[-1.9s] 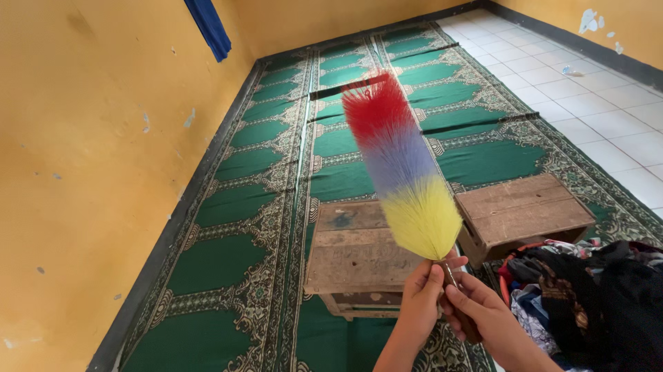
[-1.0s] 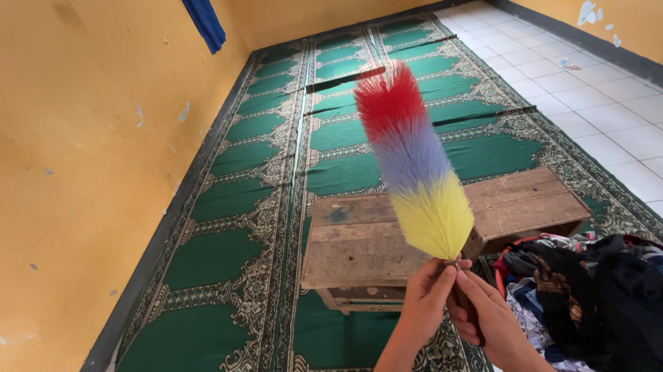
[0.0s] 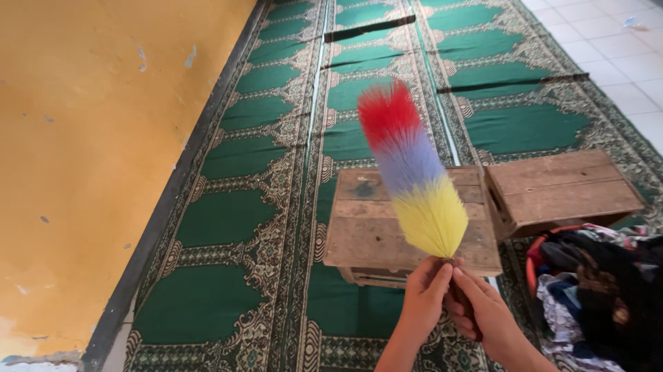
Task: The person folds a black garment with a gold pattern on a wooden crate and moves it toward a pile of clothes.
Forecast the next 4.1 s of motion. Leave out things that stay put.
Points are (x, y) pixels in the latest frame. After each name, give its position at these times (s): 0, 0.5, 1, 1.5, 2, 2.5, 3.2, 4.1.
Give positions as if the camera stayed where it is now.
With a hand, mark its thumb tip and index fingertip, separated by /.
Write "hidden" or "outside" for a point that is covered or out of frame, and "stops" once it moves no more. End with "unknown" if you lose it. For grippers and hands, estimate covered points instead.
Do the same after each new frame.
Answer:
red, blue and yellow feather duster: (415, 184) (403, 212) (327, 256) (361, 208) (394, 206) (488, 188) (467, 205) (334, 289)
left hand: (448, 266)/(457, 259) (377, 263)/(378, 258) (353, 252)/(354, 249) (353, 244)/(353, 240) (356, 240)/(356, 236) (383, 236)/(384, 233) (404, 247)/(404, 242) (364, 276)/(363, 269)
right hand: (459, 269)/(448, 284) (427, 273)/(429, 279) (373, 287)/(371, 280) (377, 253)/(384, 248) (395, 252)/(400, 249) (464, 239)/(472, 236) (455, 259)/(462, 256) (376, 339)/(380, 330)

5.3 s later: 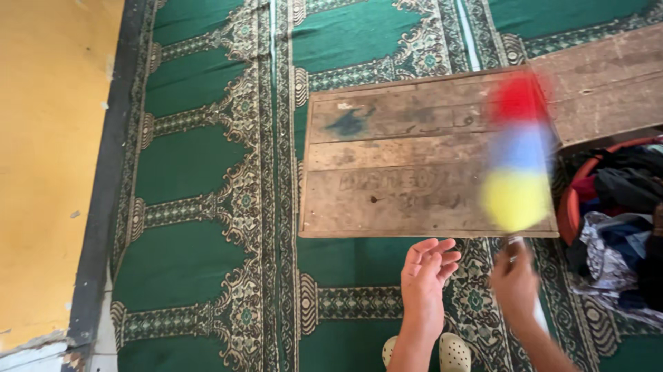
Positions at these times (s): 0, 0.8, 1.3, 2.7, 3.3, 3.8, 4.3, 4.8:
red, blue and yellow feather duster: (517, 165) (545, 119) (364, 129) (362, 175) (561, 213) (343, 201) (522, 113) (323, 151)
left hand: (436, 254)/(437, 243) (394, 234)/(394, 224) (393, 225)/(396, 223) (391, 273)/(376, 266) (503, 304)/(481, 279) (384, 278)/(379, 278) (437, 240)/(413, 218) (405, 240)/(388, 223)
right hand: (501, 254)/(513, 246) (497, 184)/(522, 169) (394, 214)/(398, 190) (381, 270)/(386, 247) (477, 278)/(500, 269) (373, 277)/(372, 256) (474, 202)/(495, 183) (374, 204)/(365, 183)

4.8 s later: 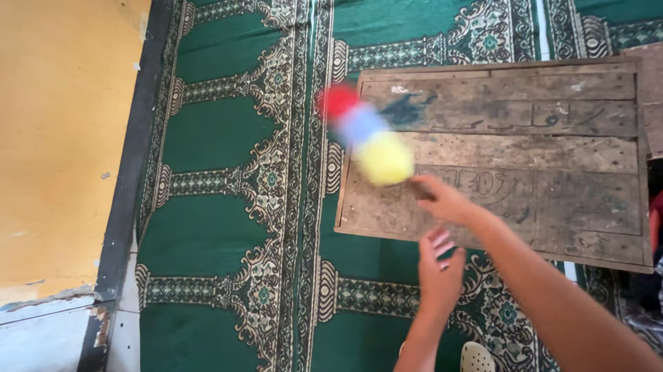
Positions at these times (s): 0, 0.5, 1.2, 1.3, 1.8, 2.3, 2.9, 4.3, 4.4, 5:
red, blue and yellow feather duster: (369, 138) (424, 142) outside (590, 231) (508, 176) (341, 205) (508, 119) (329, 157) (323, 153) (246, 188)
left hand: (461, 251)/(439, 229) (430, 255)/(417, 238) (461, 269)/(453, 254) (465, 271)/(459, 256) (424, 259)/(419, 247) (383, 236)/(379, 229) (407, 192)/(401, 185) (357, 206)/(350, 199) (356, 214)/(347, 208) (298, 248)/(305, 246)
right hand: (420, 202)/(412, 178) (457, 219)/(458, 195) (584, 316)/(620, 308) (529, 318)/(562, 300) (488, 280)/(505, 257) (394, 288)/(394, 261) (485, 199)/(498, 177) (393, 200)/(384, 189) (381, 206)/(373, 193) (305, 270)/(308, 245)

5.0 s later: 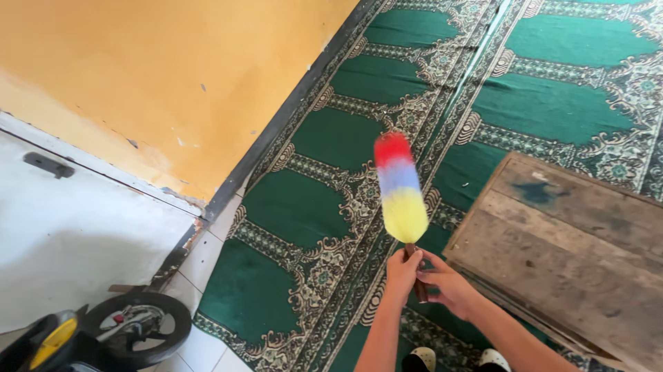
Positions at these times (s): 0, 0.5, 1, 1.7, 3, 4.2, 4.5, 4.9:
red, blue and yellow feather duster: (401, 191) (379, 198) (382, 204) (413, 228) hidden hidden hidden hidden
left hand: (418, 252)/(421, 254) (381, 255)/(383, 247) (387, 251)/(386, 245) (395, 268)/(391, 258) outside outside outside outside
right hand: (419, 270)/(422, 254) (410, 258)/(407, 252) (399, 251)/(397, 247) (408, 256)/(406, 260) outside outside outside outside

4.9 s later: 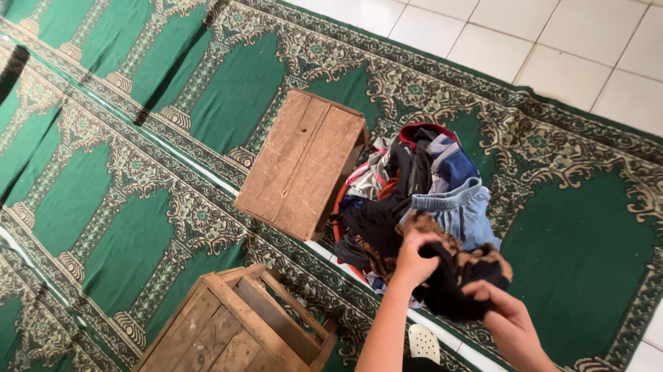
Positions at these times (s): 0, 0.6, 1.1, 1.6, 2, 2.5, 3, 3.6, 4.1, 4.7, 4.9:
black garment with gold pattern: (458, 271) (423, 317) (321, 367) outside outside outside outside outside outside outside outside
left hand: (435, 257)/(430, 235) (417, 305)/(417, 300) outside/(175, 337) outside outside outside outside outside outside outside outside
right hand: (485, 317)/(475, 305) (441, 316)/(438, 286) (339, 340)/(320, 323) outside outside outside outside unknown

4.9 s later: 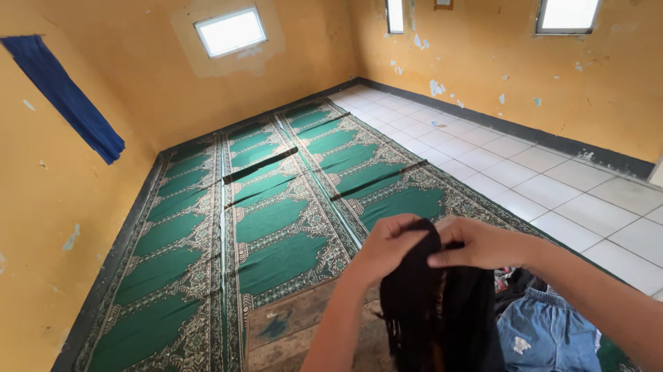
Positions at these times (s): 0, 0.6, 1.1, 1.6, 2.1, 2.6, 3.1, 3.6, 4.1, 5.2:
black garment with gold pattern: (440, 302) (451, 272) (445, 283) (419, 301) (416, 325) (408, 320) (432, 323) (409, 301) (429, 329) (392, 304)
left hand: (424, 232)/(432, 232) (377, 240)/(381, 234) (365, 244)/(368, 229) (323, 220)/(313, 224) (372, 241)/(362, 238) (375, 225)/(368, 230) (420, 260)/(407, 232) (336, 186)/(340, 189) (435, 259)/(413, 221) (374, 202)/(370, 204)
right hand: (430, 263)/(422, 249) (479, 194)/(464, 200) (464, 207)/(451, 214) (449, 230)/(446, 234) (437, 289)/(437, 276) (419, 304)/(426, 273) (442, 224)/(440, 219) (450, 299)/(442, 285) (422, 238)/(426, 243) (418, 295)/(416, 293)

